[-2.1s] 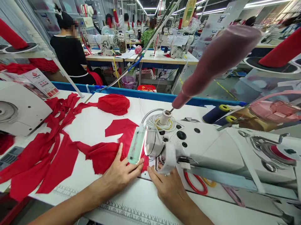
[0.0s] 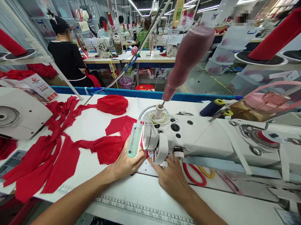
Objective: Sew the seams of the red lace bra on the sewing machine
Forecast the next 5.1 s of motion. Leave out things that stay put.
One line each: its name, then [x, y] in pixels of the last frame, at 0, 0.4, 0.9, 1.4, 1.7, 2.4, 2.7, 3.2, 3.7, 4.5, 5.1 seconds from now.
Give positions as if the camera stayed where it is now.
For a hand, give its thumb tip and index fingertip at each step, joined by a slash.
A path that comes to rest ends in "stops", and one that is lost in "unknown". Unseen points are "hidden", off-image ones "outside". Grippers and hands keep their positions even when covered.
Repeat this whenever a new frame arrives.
red lace bra: [120, 140] [120, 138] [120, 138] [119, 139] [119, 139] [118, 136] [118, 135] [109, 136] [99, 164] [140, 176] [138, 174]
left hand: [145, 155]/[142, 160] [144, 155]/[143, 159] [140, 154]/[142, 161] [137, 158]/[143, 161] [136, 162]/[143, 162] unknown
right hand: [165, 168]/[150, 159] [165, 167]/[148, 156] [166, 165]/[152, 160] [164, 165]/[148, 156] [163, 164]/[149, 155] [165, 162]/[159, 161] [169, 159]/[162, 161] [157, 162]/[155, 165] [105, 192]/[108, 180] [160, 184]/[152, 172] [146, 180]/[140, 173]

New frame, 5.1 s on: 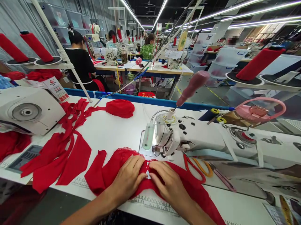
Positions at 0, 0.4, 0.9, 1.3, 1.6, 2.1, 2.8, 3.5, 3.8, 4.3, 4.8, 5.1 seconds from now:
red lace bra: [147, 170] [147, 169] [145, 169] [142, 165] [143, 166] [146, 169] [146, 169] [147, 169] [147, 169] [147, 169] [146, 169] [140, 168]
left hand: [143, 174]/[146, 160] [141, 181]/[143, 157] [143, 180]/[147, 161] [151, 208]/[151, 177] [147, 210]/[149, 182] [144, 186]/[145, 160] [143, 191]/[144, 158] [142, 192]/[144, 158] [143, 191]/[144, 158] [143, 192]/[144, 158] [145, 201]/[148, 181] [152, 211]/[146, 186]
right hand: [155, 174]/[149, 168] [150, 180]/[151, 163] [150, 177]/[145, 163] [151, 175]/[144, 160] [152, 171]/[145, 156] [151, 187]/[149, 163] [151, 188]/[149, 163] [151, 189]/[149, 163] [151, 189]/[150, 163] [158, 190]/[151, 179] [158, 182]/[151, 177] [143, 173]/[146, 180]

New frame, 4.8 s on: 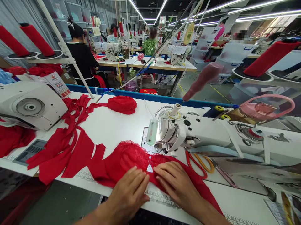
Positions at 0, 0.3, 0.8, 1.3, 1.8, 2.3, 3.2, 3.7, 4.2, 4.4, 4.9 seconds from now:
red lace bra: [149, 164] [143, 163] [140, 164] [147, 166] [150, 167] [150, 167] [149, 168] [150, 170] [151, 170] [151, 168] [156, 171]
left hand: [148, 194]/[151, 175] [155, 203]/[149, 180] [156, 202]/[150, 181] [137, 183]/[147, 179] [143, 179]/[147, 162] [143, 181]/[148, 160] [143, 184]/[146, 159] [143, 183]/[147, 161] [143, 184]/[151, 169] [152, 200]/[159, 183] [149, 178]/[155, 170]
right hand: [160, 177]/[153, 172] [146, 168]/[149, 175] [143, 167]/[146, 168] [161, 176]/[154, 166] [155, 189]/[154, 162] [158, 191]/[155, 162] [159, 189]/[154, 162] [160, 193]/[155, 164] [161, 192]/[156, 166] [163, 182]/[156, 173] [178, 166]/[173, 160]

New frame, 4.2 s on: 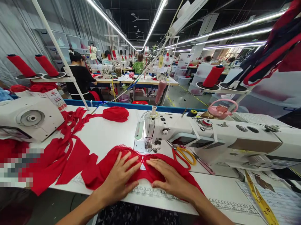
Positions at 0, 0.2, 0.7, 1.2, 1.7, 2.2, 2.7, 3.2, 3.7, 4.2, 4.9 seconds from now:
red lace bra: [143, 165] [142, 163] [147, 165] [133, 182] [117, 177] [116, 175] [126, 190] [127, 188] [116, 179] [111, 187] [127, 168]
left hand: [136, 179]/[142, 164] [145, 191]/[149, 175] [141, 171]/[146, 163] [134, 168]/[139, 170] [122, 194]/[132, 195] [128, 188]/[136, 191] [138, 174]/[136, 183] [136, 178]/[137, 182] [128, 204]/[131, 205] [116, 169]/[119, 174] [142, 148]/[140, 145]
right hand: [152, 184]/[147, 162] [153, 173]/[147, 167] [165, 159]/[161, 155] unknown

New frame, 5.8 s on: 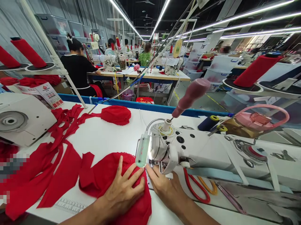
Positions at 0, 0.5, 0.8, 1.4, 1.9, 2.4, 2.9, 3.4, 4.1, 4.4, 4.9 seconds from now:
red lace bra: [120, 182] [122, 177] [123, 174] [127, 174] [127, 176] [127, 174] [128, 171] [127, 170] [128, 164] [121, 186] [144, 204]
left hand: [142, 187]/[144, 180] [145, 178]/[146, 174] [147, 174]/[146, 175] [147, 171]/[144, 172] [141, 173]/[147, 176] [141, 173]/[146, 177] [144, 169]/[147, 175] [138, 167]/[145, 172] [136, 160]/[143, 161] [119, 185]/[135, 173] [122, 200]/[125, 178]
right hand: [159, 176]/[147, 170] [163, 194]/[147, 183] [165, 195]/[149, 180] [165, 197]/[149, 180] [165, 199]/[150, 189] [166, 194]/[151, 186] [168, 197]/[150, 181] [167, 194]/[150, 180] [169, 186]/[150, 168] [156, 203]/[143, 193] outside

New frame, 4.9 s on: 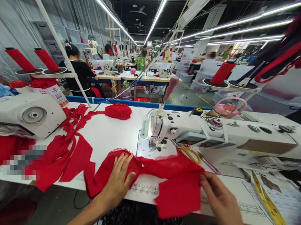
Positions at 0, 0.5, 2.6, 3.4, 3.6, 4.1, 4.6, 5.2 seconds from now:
red lace bra: [148, 170] [146, 169] [135, 189] [131, 186] [136, 187] [141, 180] [142, 176] [144, 176]
left hand: [131, 171]/[132, 156] [143, 170]/[146, 159] [129, 156]/[133, 159] [118, 179]/[122, 170] [136, 176]/[137, 176] [137, 166]/[140, 170] [138, 163]/[139, 169] [140, 160]/[141, 166]
right hand: [197, 178]/[195, 177] [154, 169]/[145, 160] unknown

